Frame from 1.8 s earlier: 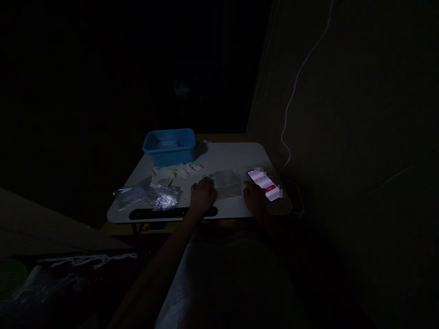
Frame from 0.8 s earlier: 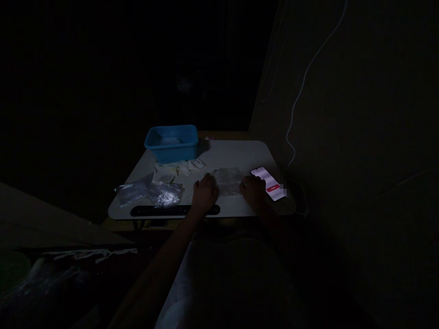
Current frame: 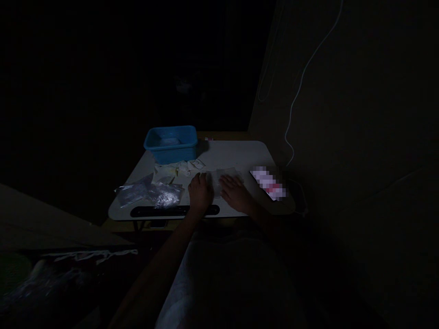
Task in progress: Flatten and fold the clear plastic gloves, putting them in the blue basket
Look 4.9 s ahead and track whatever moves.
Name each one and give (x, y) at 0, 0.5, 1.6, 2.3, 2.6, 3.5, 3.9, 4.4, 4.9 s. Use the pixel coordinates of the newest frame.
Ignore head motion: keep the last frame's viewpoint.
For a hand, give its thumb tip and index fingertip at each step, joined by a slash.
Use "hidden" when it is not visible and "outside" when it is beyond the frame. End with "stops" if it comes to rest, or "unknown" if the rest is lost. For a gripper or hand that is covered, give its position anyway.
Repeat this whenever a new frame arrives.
left hand: (208, 185)/(206, 174) (218, 188)/(216, 178) (218, 189)/(212, 177) (219, 188)/(211, 177) (220, 188)/(211, 177) (220, 188)/(211, 177) (217, 187)/(207, 177) (222, 184)/(219, 171) (227, 186)/(224, 174)
right hand: (222, 192)/(218, 181) (217, 197)/(216, 185) (216, 188)/(213, 178) (220, 184)/(221, 174) (222, 181)/(226, 171) (227, 182)/(227, 170) unknown

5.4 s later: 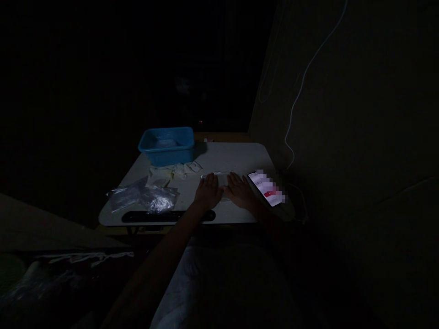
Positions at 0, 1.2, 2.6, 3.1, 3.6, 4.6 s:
left hand: (221, 188)/(216, 177) (212, 187)/(207, 176) (212, 187)/(207, 176) (208, 186)/(206, 176) (208, 192)/(205, 181) (214, 204)/(216, 203)

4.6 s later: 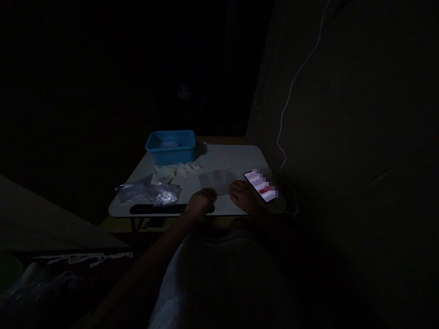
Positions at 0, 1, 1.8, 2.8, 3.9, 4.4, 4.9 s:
left hand: (213, 200)/(215, 199) (216, 196)/(215, 194) (203, 175)/(201, 174) (207, 180)/(205, 180) (206, 182)/(204, 180) (203, 183)/(203, 184) (201, 181)/(202, 173)
right hand: (230, 193)/(228, 195) (233, 192)/(229, 191) (221, 179)/(223, 183) (228, 179)/(232, 184) (233, 180)/(232, 182) (234, 181)/(231, 183) (234, 182)/(232, 173)

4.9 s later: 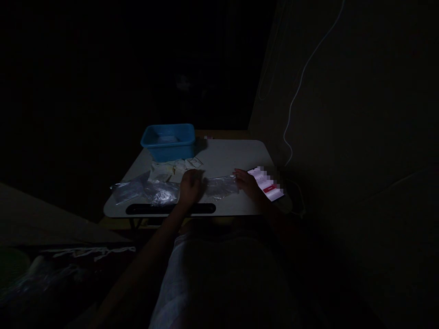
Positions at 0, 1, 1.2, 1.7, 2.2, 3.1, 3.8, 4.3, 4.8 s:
left hand: (201, 179)/(201, 170) (209, 186)/(201, 174) (221, 181)/(215, 169) (237, 187)/(230, 179) (210, 187)/(206, 176) (233, 189)/(225, 180) (216, 189)/(210, 177) stops

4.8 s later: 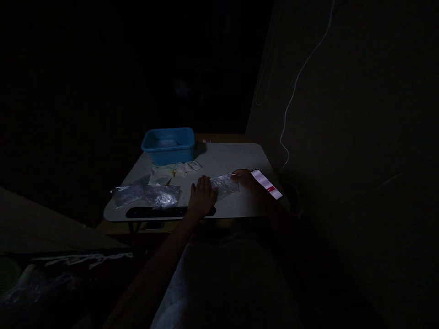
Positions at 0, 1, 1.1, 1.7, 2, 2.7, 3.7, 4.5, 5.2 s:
clear plastic glove: (222, 186) (218, 179) stops
left hand: (214, 189)/(208, 178) (214, 174)/(212, 176) (214, 175)/(213, 178) (216, 177)/(214, 179) (215, 176)/(214, 178) (211, 175)/(210, 177) (208, 177)/(210, 175) (211, 178)/(214, 174) (215, 185)/(216, 173)
right hand: (230, 177)/(231, 179) (223, 173)/(223, 174) (223, 172)/(222, 172) (225, 171)/(224, 168) (222, 174)/(223, 169) (222, 175)/(219, 169) (224, 173)/(224, 173) unknown

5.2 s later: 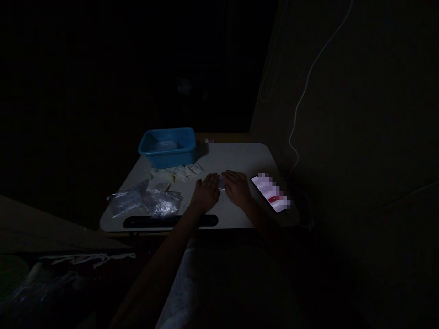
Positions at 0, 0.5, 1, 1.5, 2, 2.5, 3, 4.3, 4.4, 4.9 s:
right hand: (225, 183)/(219, 175) (216, 193)/(217, 180) (216, 192)/(216, 181) unknown

